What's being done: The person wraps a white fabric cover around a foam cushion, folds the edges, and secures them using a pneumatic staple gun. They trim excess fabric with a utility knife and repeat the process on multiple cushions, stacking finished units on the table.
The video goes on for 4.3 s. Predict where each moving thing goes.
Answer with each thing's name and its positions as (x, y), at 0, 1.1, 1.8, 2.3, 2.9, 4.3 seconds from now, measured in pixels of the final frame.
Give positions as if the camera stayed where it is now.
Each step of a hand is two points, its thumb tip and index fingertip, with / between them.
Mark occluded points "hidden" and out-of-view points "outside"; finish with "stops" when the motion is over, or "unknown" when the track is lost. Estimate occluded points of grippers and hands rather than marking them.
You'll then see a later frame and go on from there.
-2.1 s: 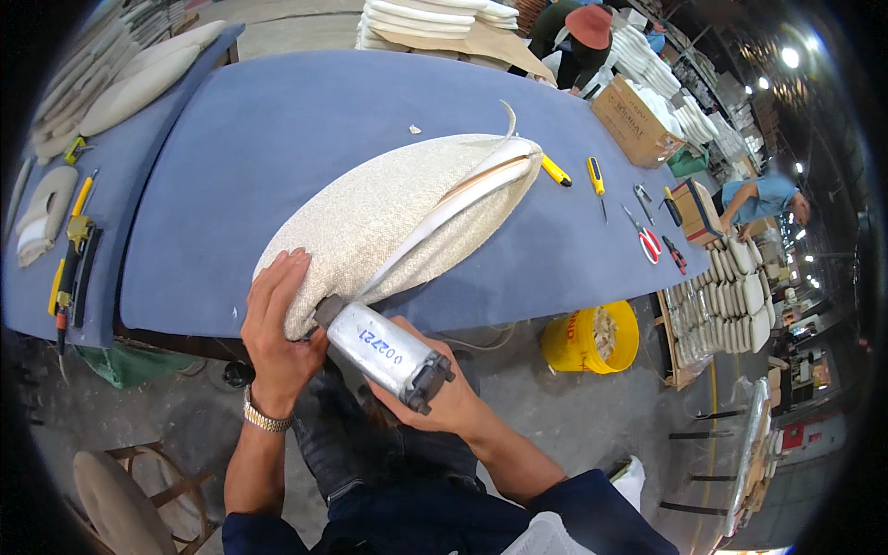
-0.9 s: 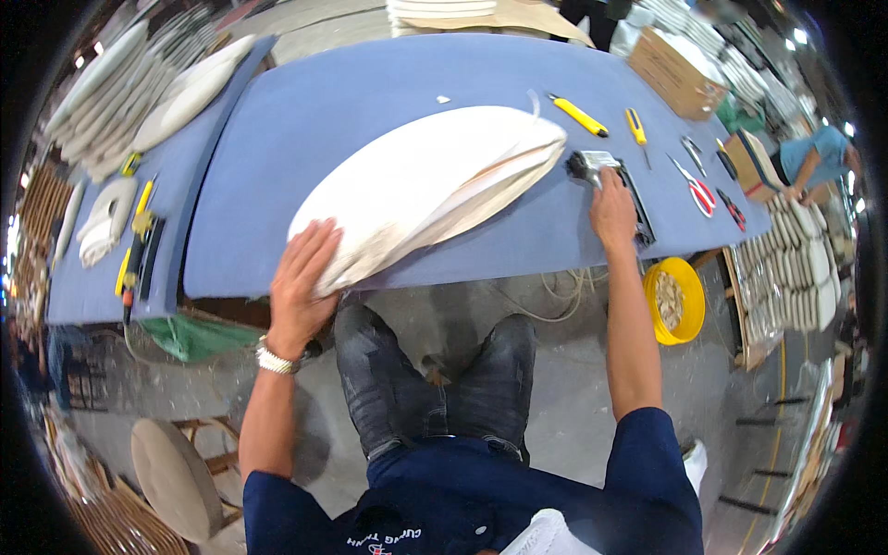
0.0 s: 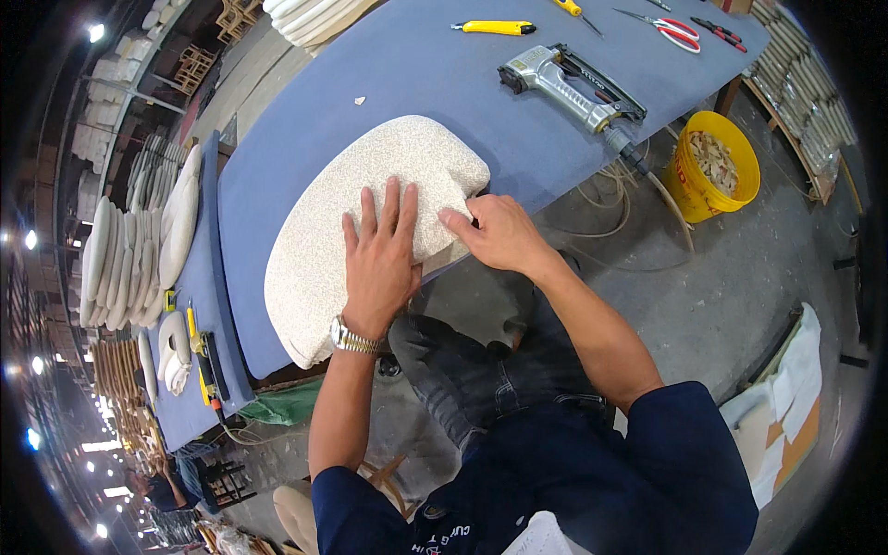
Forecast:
cream fabric-covered cushion: (364, 229) (400, 217) (375, 225) (363, 202) (369, 213) (398, 291)
silver pneumatic staple gun: (562, 83) (562, 83) (562, 83) (562, 83) (562, 83) (567, 278)
left hand: (406, 261)/(409, 190) (404, 270)/(464, 232) (379, 247)/(421, 171) (404, 113)/(417, 112) (421, 156)/(434, 118) (471, 233)/(462, 161)
right hand: (442, 214)/(476, 233) (475, 245)/(473, 280) (427, 187)/(427, 220) (409, 141)/(401, 166) (422, 182)/(427, 201) (524, 333)/(533, 295)

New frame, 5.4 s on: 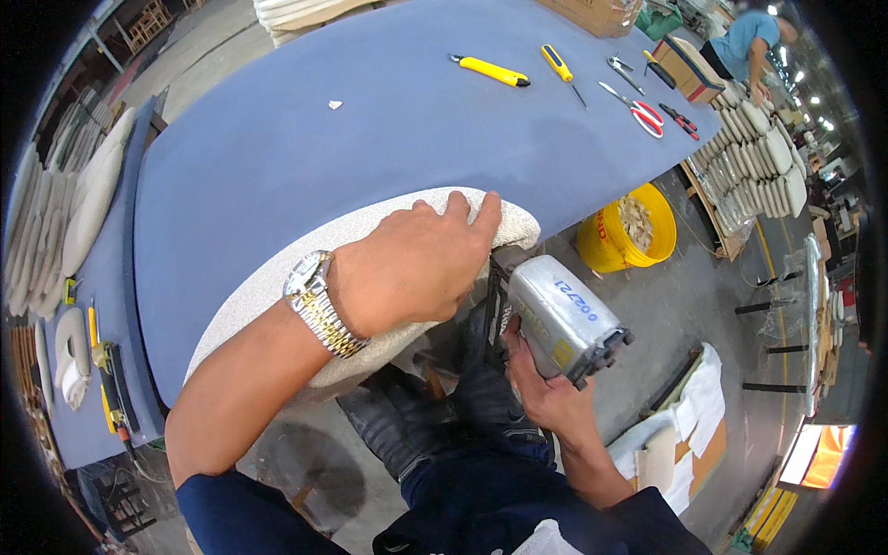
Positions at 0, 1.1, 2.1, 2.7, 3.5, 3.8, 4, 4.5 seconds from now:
cream fabric-covered cushion: (340, 239) (355, 316) (323, 286) (333, 253) stops
silver pneumatic staple gun: (558, 314) (518, 309) (496, 147) (504, 142) stops
left hand: (453, 285)/(480, 199) (430, 272)/(466, 194) (451, 320)/(481, 287) (411, 311)/(420, 262) (547, 454)/(562, 369) outside/(590, 543) outside/(533, 553) (290, 397)/(269, 367)
right hand: (510, 354)/(509, 331) (483, 353)/(498, 321) (481, 166)/(483, 130) (476, 157)/(483, 131) (491, 154)/(491, 137) (494, 156)/(494, 126) (496, 153)/(495, 123) (486, 137)/(488, 120)

